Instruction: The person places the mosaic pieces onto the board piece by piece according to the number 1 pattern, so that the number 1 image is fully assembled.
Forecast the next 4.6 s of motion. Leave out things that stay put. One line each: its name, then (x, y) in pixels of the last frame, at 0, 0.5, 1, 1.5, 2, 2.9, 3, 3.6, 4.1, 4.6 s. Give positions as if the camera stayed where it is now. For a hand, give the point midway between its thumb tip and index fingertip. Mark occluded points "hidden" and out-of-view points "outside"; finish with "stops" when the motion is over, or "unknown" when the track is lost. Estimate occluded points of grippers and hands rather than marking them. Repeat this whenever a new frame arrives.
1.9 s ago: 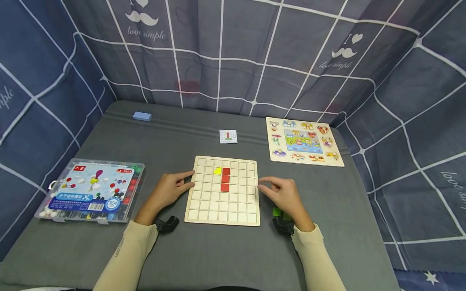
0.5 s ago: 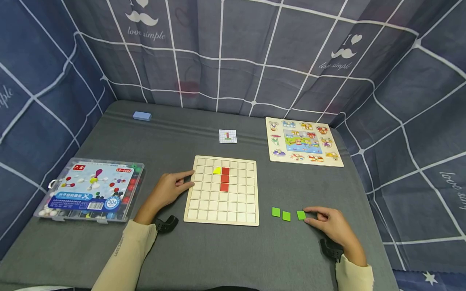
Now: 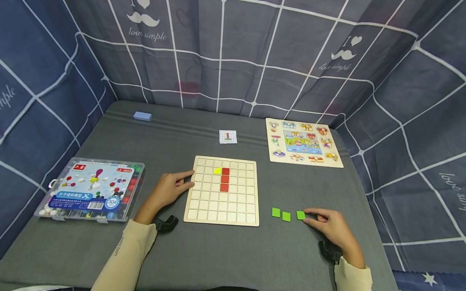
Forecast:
green square mosaic tile: (301, 215) (298, 209) (288, 201) (267, 194) (243, 191) (216, 196) stops
right hand: (303, 219) (301, 214) (290, 206) (269, 199) (244, 195) (216, 199) (215, 198) (214, 198) (219, 195) (248, 198)

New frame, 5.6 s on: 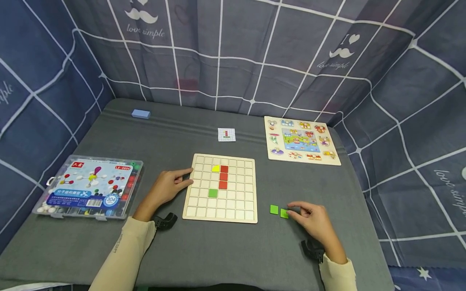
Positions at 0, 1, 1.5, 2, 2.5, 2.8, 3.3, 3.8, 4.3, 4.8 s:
green square mosaic tile: (284, 213) (284, 213) (285, 212) (278, 200) (260, 193) (249, 193) (232, 194) (223, 193) stops
right hand: (287, 212) (284, 217) (285, 216) (278, 205) (259, 199) (247, 198) (230, 199) (221, 197) (220, 196) (224, 196)

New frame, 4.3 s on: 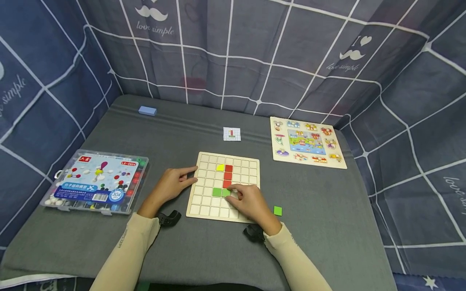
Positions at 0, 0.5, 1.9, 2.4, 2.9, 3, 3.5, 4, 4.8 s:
green square mosaic tile: (277, 211) (277, 211) (278, 210) (278, 210) (278, 210) (278, 210) (277, 208) (264, 199) (243, 195)
right hand: (224, 196) (228, 195) (277, 214) (279, 214) (279, 214) (279, 215) (279, 212) (264, 203) (244, 200)

